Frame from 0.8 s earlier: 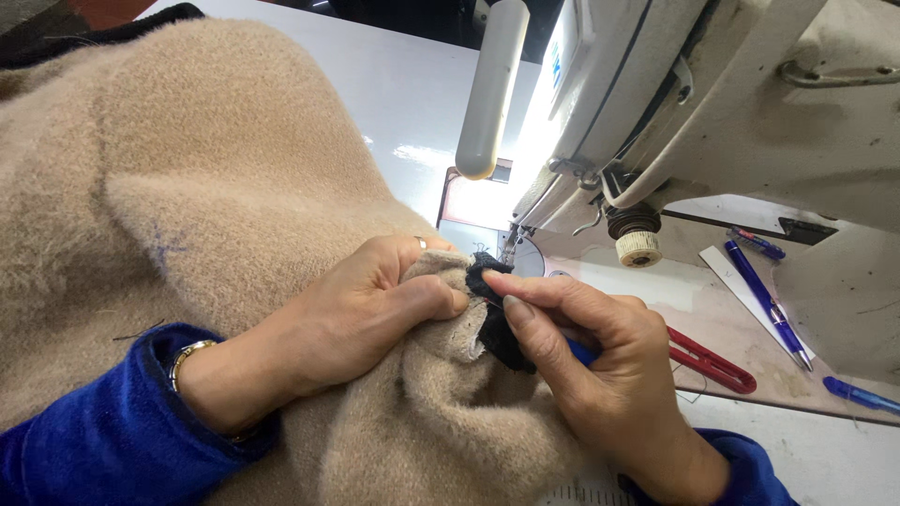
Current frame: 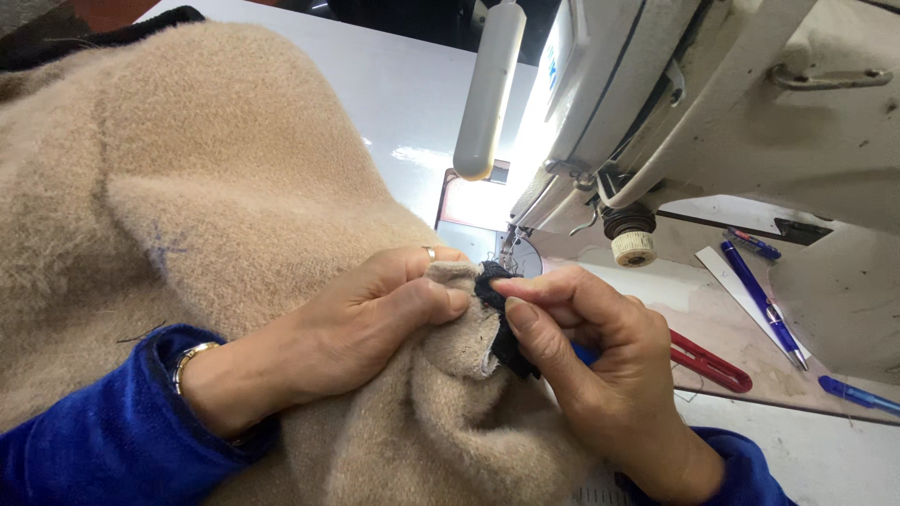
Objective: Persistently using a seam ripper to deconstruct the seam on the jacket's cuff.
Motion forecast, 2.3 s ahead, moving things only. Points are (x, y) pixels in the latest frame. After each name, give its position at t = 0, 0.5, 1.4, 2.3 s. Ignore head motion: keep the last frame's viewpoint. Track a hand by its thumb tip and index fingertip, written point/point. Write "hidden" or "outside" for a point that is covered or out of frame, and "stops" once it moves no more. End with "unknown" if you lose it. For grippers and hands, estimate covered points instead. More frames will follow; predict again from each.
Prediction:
left hand: (469, 295)/(456, 326) (475, 304)/(479, 331) (476, 314)/(471, 329) (479, 312)/(475, 336)

